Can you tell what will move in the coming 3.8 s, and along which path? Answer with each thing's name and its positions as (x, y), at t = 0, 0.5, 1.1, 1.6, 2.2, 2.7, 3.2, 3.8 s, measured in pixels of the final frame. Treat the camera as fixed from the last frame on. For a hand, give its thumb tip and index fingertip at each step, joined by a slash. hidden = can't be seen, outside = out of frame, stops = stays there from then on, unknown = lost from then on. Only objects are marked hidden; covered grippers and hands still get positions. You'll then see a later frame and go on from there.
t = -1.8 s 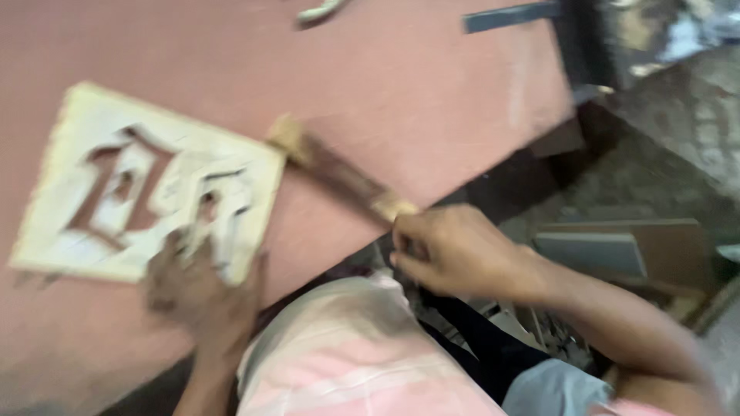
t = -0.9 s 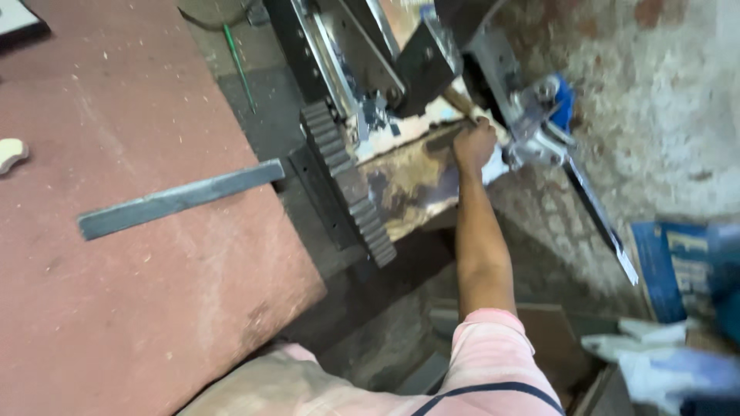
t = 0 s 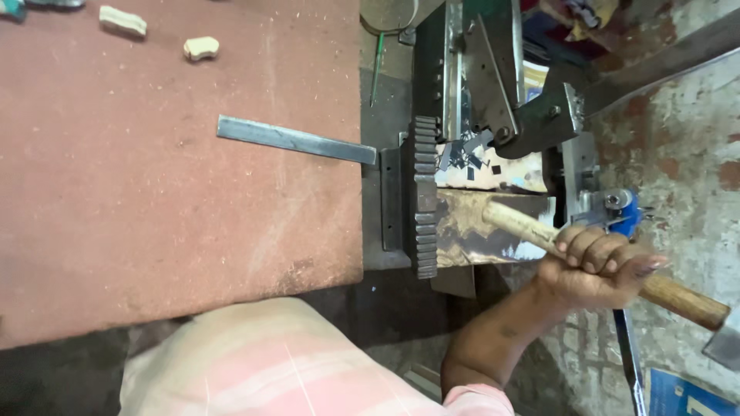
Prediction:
wooden-handled hammer: (619, 268) (400, 267) outside outside outside outside outside outside
left hand: (156, 174)/(113, 136) outside outside outside outside outside outside outside
right hand: (642, 260)/(604, 264) (398, 230)/(403, 252) outside outside outside outside outside outside

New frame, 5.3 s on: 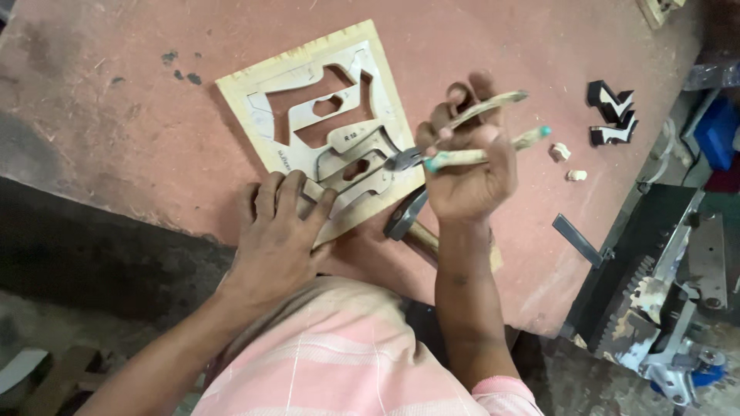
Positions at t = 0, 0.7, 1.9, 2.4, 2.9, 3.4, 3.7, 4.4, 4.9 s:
square plywood die board with cutouts: (324, 133) (267, 112) (263, 107) (241, 91) (264, 93) (266, 93) (249, 94) (267, 87) (262, 89)
wooden-handled hammer: (425, 239) (425, 239) (425, 239) (418, 253) (400, 204) (457, 229) (388, 207) (458, 281) (441, 218)
cutting pliers with pale wrapped handles: (457, 141) (301, 73) (418, 146) (447, 148) stops
left hand: (329, 244)/(330, 191) (202, 173)/(230, 149) (225, 213)/(223, 160) (305, 198)/(272, 155) (303, 207)/(288, 160) (304, 205)/(286, 160) (309, 206)/(277, 148) (297, 218)/(257, 162) (302, 214)/(251, 159)
right hand: (495, 136)/(481, 79) (402, 33)/(341, 42) (416, 139)/(423, 107) (423, 275)/(436, 266) (400, 237)/(394, 233) (417, 235)/(410, 237) (384, 236)/(387, 240) (389, 267)/(398, 278) (407, 232)/(404, 241)

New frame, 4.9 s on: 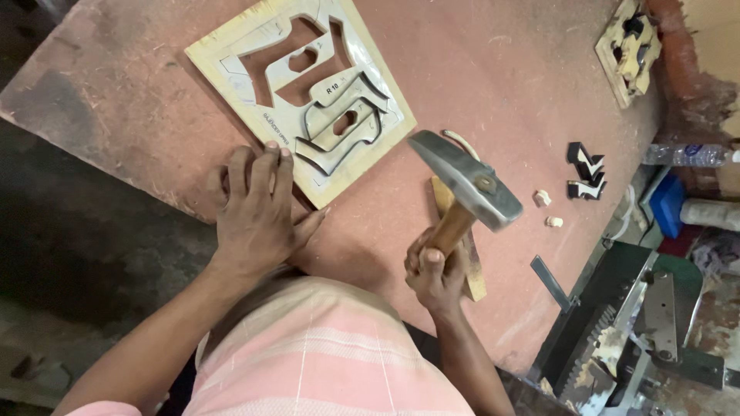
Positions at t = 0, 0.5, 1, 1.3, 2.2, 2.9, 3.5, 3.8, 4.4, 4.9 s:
square plywood die board with cutouts: (303, 90) (296, 84) (298, 80) (295, 92) (293, 95) (291, 101) (293, 97) (291, 95) (296, 136) (293, 133)
long dark-stained wooden block: (459, 239) (459, 239) (459, 239) (459, 239) (452, 141) (566, 180) (460, 250) stops
wooden-handled hammer: (453, 225) (422, 178) (458, 235) (494, 249) (499, 223) stops
cutting pliers with pale wrapped handles: (462, 144) (462, 144) (462, 144) (462, 144) (462, 144) (462, 144) (462, 144) (467, 158) (439, 182) (407, 204)
left hand: (322, 210)/(283, 152) (319, 204)/(278, 149) (312, 208)/(274, 147) (312, 219)/(293, 143) (316, 219)/(303, 142) (311, 225)/(310, 151) (310, 225)/(314, 162) (316, 229)/(313, 165) (343, 248)/(328, 205) (342, 241)/(329, 202)
right hand: (421, 236)/(415, 245) (415, 225)/(410, 233) (445, 261)/(457, 256) (479, 268)/(500, 264) (412, 133)/(438, 108) (551, 190)/(568, 164) (439, 199)/(459, 174) (447, 172)/(461, 138) (503, 201)/(474, 180) (440, 200)/(445, 192)

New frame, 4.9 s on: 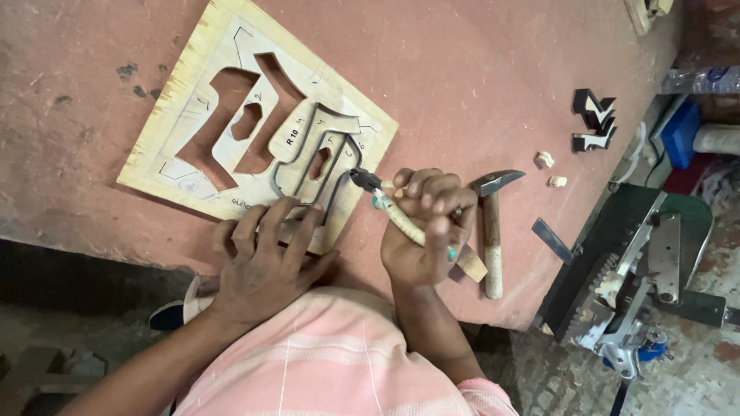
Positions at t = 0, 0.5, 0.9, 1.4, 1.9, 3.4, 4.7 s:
square plywood die board with cutouts: (260, 133) (261, 125) (276, 115) (302, 130) (290, 113) (365, 178) (346, 135)
long dark-stained wooden block: (462, 259) (462, 259) (462, 259) (462, 259) (457, 256) (484, 264) (495, 268)
cutting pliers with pale wrapped handles: (402, 208) (458, 225) (471, 160) stops
L-shaped plywood insert: (594, 110) (594, 110) (594, 110) (594, 110) (594, 110) (584, 142) (252, 116)
bent steel cutting blade: hidden hidden hidden hidden (661, 214) (622, 171) (290, 128)
left hand: (332, 250)/(312, 211) (332, 248)/(313, 207) (333, 246)/(318, 201) (312, 244)/(293, 188) (275, 218)/(248, 180) (438, 257)/(449, 221) (247, 163)/(228, 127)
right hand: (437, 221)/(444, 206) (454, 210)/(497, 208) (464, 355)/(494, 317) (522, 414)/(605, 361) (427, 252)/(471, 213) (622, 178)/(643, 149) (476, 258)/(494, 218)

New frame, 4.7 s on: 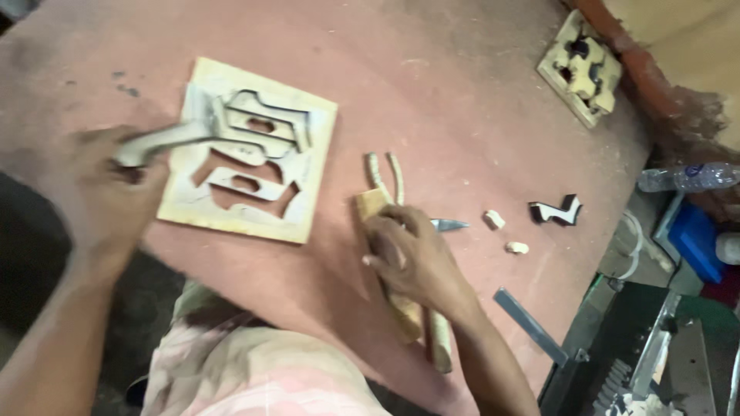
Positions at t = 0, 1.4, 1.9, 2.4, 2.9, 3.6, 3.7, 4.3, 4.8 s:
square plywood die board with cutouts: (249, 153) (248, 165) (265, 162) (253, 172) (210, 155) (190, 149) (182, 146) (141, 154) (141, 154)
long dark-stained wooden block: (388, 266) (359, 254) stops
L-shaped plywood insert: (173, 135) (66, 122) (66, 122) (104, 136) stops
bent steel cutting blade: (179, 127) (67, 117) (67, 117) (81, 127) (190, 199) (205, 177) (193, 169) (189, 169) (202, 181)
left hand: (162, 163)/(149, 136) (188, 254)/(179, 211) (122, 187)/(101, 152) (96, 156)/(98, 150) (186, 219)/(185, 204) (145, 203)/(144, 189) (145, 197)/(140, 183) (187, 182)/(177, 161) (190, 175)/(179, 147)
right hand: (372, 257)/(376, 214) (290, 260)/(311, 240) (303, 256)/(316, 238) (305, 252)/(319, 238) (211, 253)/(219, 229) (243, 192)/(241, 182) (231, 182)/(232, 173) (224, 182)/(226, 173) (245, 192)/(258, 167)

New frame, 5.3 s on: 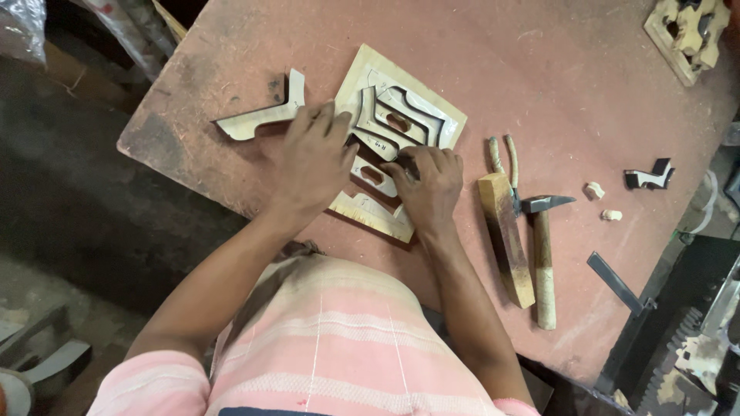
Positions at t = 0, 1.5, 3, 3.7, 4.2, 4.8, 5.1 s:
L-shaped plywood insert: (268, 114) (248, 92) (248, 87) (248, 87) (266, 113) (259, 102) (266, 72)
bent steel cutting blade: (368, 150) (447, 166) (367, 144) (368, 130) (344, 159) stops
left hand: (347, 142)/(341, 114) (206, 112)/(227, 100) (353, 156)/(352, 127) (267, 172)/(317, 148) (271, 126)/(267, 96) (255, 123)/(242, 96) (272, 110)/(264, 86)
right hand: (384, 166)/(405, 154) (448, 176)/(455, 171) (399, 151)/(398, 134) (402, 143)/(407, 129) (407, 208)/(412, 188) (405, 217)/(410, 200) (393, 210)/(396, 191)

